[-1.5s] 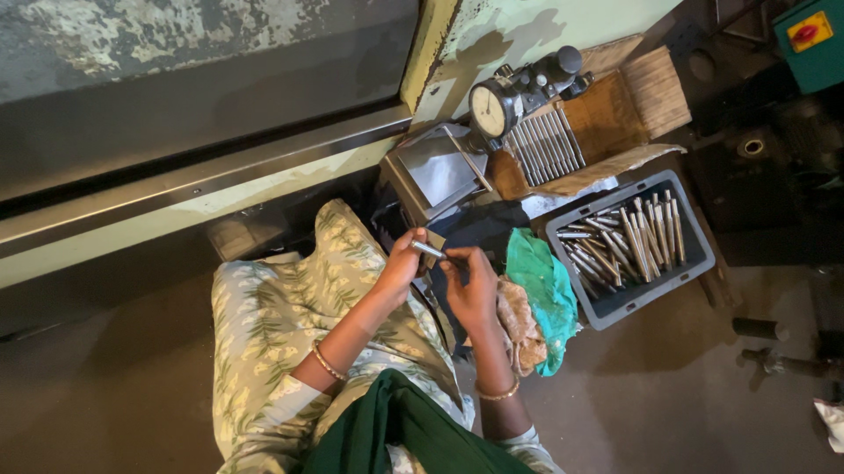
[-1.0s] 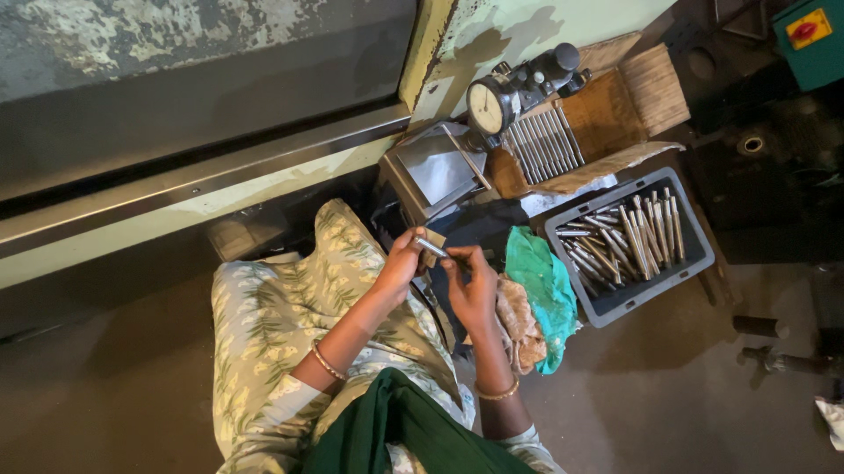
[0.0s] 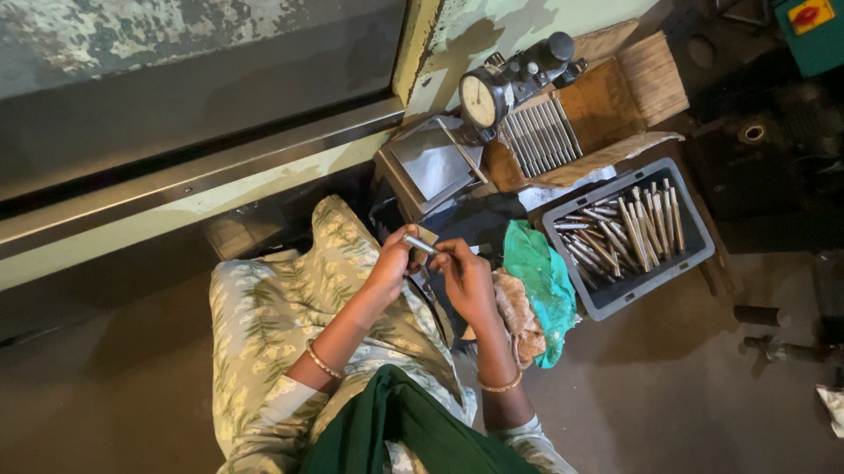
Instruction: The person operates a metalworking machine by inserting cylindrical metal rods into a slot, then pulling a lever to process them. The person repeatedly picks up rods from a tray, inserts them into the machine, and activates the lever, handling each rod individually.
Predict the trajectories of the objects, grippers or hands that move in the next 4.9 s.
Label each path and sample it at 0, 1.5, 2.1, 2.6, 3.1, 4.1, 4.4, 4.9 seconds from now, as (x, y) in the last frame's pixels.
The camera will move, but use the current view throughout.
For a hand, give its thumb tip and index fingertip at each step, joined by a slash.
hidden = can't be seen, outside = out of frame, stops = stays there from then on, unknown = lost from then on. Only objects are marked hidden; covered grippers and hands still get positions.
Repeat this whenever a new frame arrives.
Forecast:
cylindrical steel rod: (427, 248) (428, 258) (428, 259) (430, 273) (431, 275) (473, 284) (477, 246) (468, 249)
dark slotted metal gauge plate: (422, 244) (426, 253) (428, 255) (431, 263) (433, 266) (445, 250) hidden hidden
silver keyhole gauge plate: hidden (478, 255) (478, 255) (478, 255) (478, 255) (478, 255) (455, 238) (456, 251)
left hand: (412, 225)/(419, 241) (425, 230)/(434, 236) (425, 234)/(433, 240) (432, 230)/(427, 254) (428, 229)/(429, 254) (445, 222)/(438, 245) (453, 234)/(454, 226) (464, 242)/(475, 249)
right hand: (441, 252)/(440, 250) (437, 265)/(441, 268) (438, 265)/(438, 275) (439, 276)/(445, 280) (440, 280)/(438, 286) (456, 276)/(466, 293) (466, 257)/(462, 256) (469, 265)/(450, 270)

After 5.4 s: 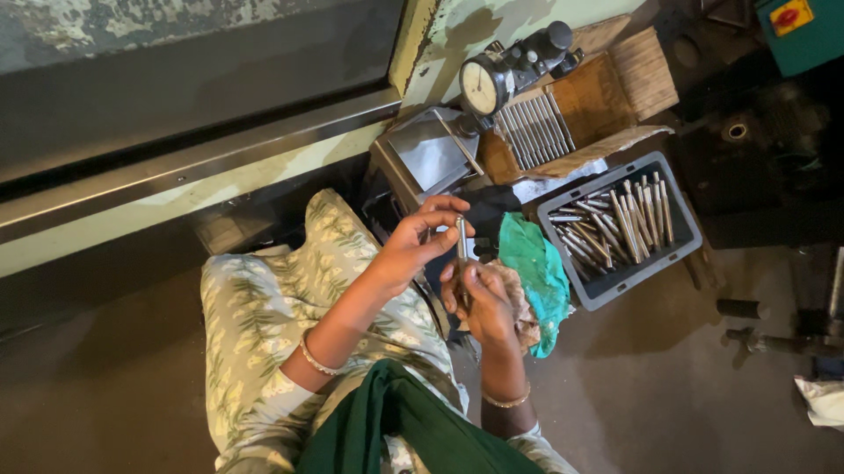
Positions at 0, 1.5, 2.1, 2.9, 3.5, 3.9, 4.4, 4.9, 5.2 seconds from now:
cylindrical steel rod: (462, 248) (519, 245) (488, 254) (432, 258) (434, 262) (435, 270) stops
dark slotted metal gauge plate: hidden hidden (443, 239) (425, 250) (429, 252) (433, 260) stops
silver keyhole gauge plate: (467, 246) (452, 227) stops
left hand: (458, 234)/(469, 235) (470, 255)/(475, 240) (433, 222)/(441, 229) (414, 217)/(425, 234) (418, 222)/(429, 241) (426, 230)/(435, 251) stops
right hand: (472, 264)/(447, 276) (512, 258)/(501, 246) (485, 261)/(481, 251) (439, 261)/(437, 257) (443, 268)/(440, 266) (443, 272)/(433, 274) (439, 276)/(436, 292) (439, 270)/(430, 279) (421, 282)/(424, 282)

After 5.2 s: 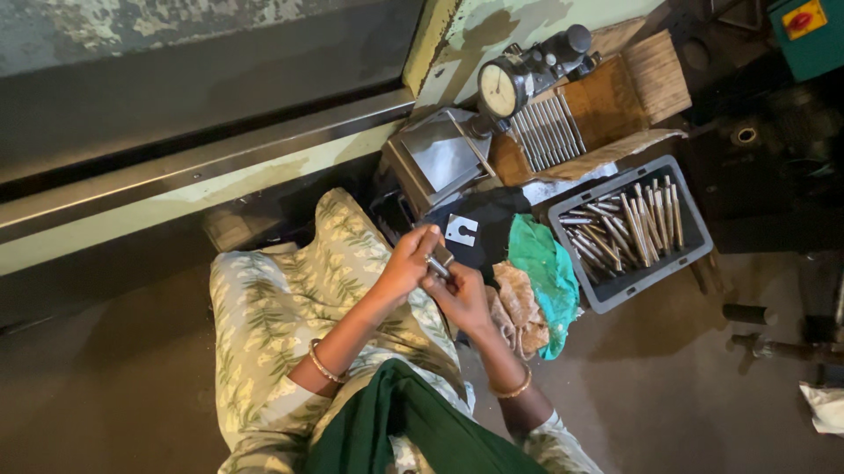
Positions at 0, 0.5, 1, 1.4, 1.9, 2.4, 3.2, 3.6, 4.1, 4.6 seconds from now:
cylindrical steel rod: (439, 269) (445, 286) (426, 258) (426, 255) (423, 257) (424, 263) (426, 263) (442, 273) (540, 214) (623, 66)
dark slotted metal gauge plate: (440, 258) (450, 268) (416, 241) (418, 242) (419, 248) (422, 255) (430, 257) (443, 259) (478, 262) (493, 250)
left hand: (436, 228)/(440, 250) (444, 233)/(447, 252) (407, 211)/(417, 231) (411, 213)/(420, 232) (413, 215)/(424, 235) (417, 221)/(427, 241) (424, 225)/(431, 249) (443, 231)/(447, 253) (468, 252)/(471, 247) (464, 257)/(466, 246)
right hand: (425, 280)/(428, 280) (427, 289)/(439, 305) (429, 269)/(431, 258) (438, 264)/(430, 255) (432, 265)/(428, 260) (436, 273)/(428, 276) (435, 272)/(428, 283) (429, 280)/(431, 287) (523, 217)/(521, 222) (608, 88)/(619, 69)

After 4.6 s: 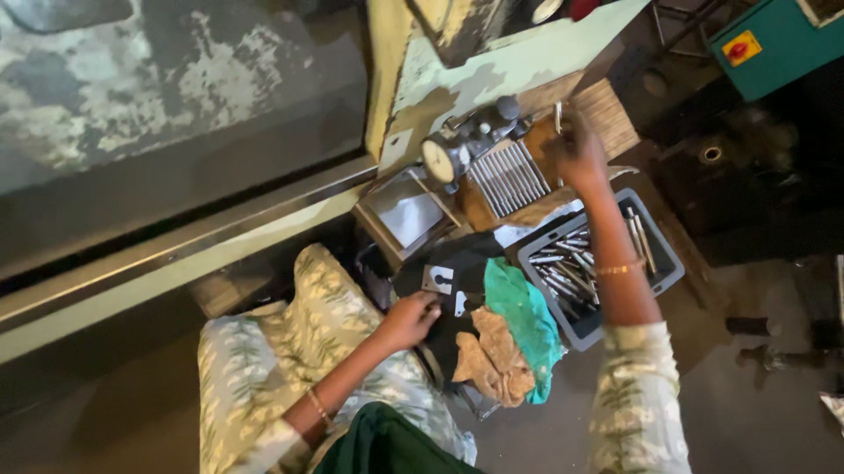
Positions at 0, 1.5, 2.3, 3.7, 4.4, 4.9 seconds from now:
cylindrical steel rod: (559, 121) (527, 164) (520, 167) hidden hidden hidden
cylindrical steel rod: hidden hidden hidden (601, 252) (602, 204) (260, 59)
left hand: (438, 312)/(440, 300) (392, 319)/(393, 320) (380, 318)/(385, 320) (214, 198)/(225, 190) outside outside
right hand: (549, 142)/(556, 123) (532, 146)/(534, 152) (517, 165)/(535, 141) (591, 269)/(608, 267) (580, 218)/(554, 189) (254, 49)/(211, 14)

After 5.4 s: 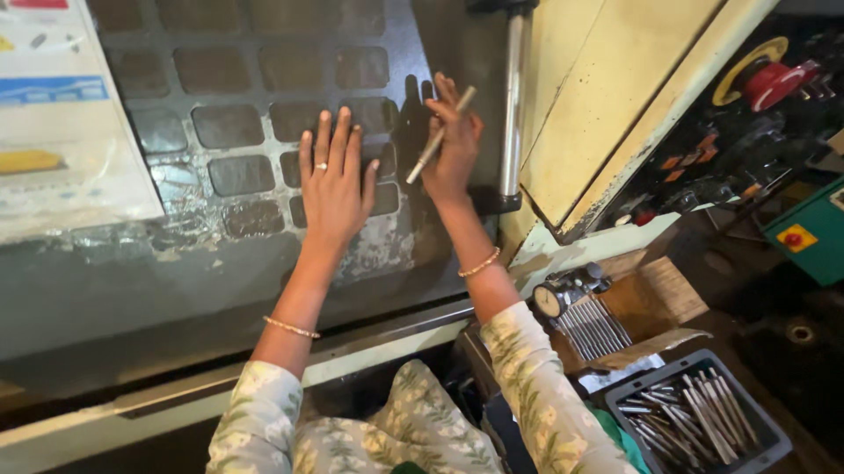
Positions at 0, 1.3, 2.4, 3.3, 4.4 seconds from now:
cylindrical steel rod: (440, 134) (415, 140) (416, 146) stops
left hand: (373, 163)/(356, 130) (367, 166)/(351, 142) (366, 169)/(352, 145) (353, 189)/(353, 147) (351, 187)/(352, 147)
right hand: (433, 119)/(430, 104) (413, 126)/(411, 117) (414, 130)/(412, 127) stops

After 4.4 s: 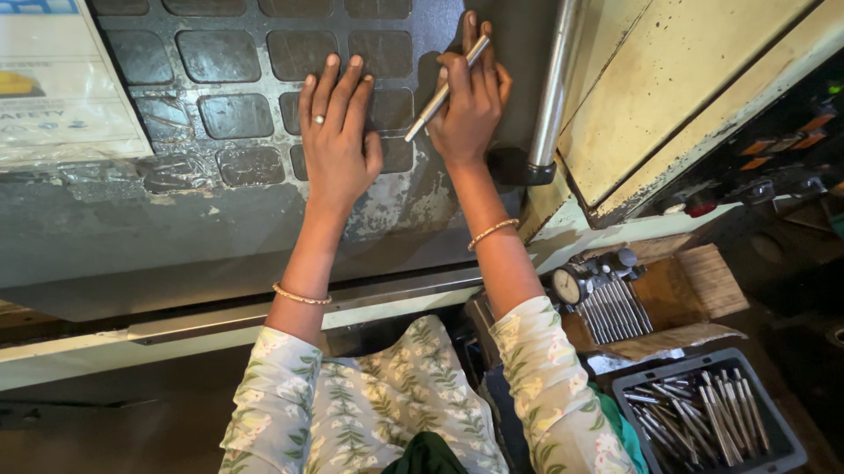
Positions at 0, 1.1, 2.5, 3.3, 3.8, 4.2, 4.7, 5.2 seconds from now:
left hand: (363, 130)/(366, 80) (365, 132)/(365, 88) (366, 130)/(367, 105) (366, 130)/(365, 105) stops

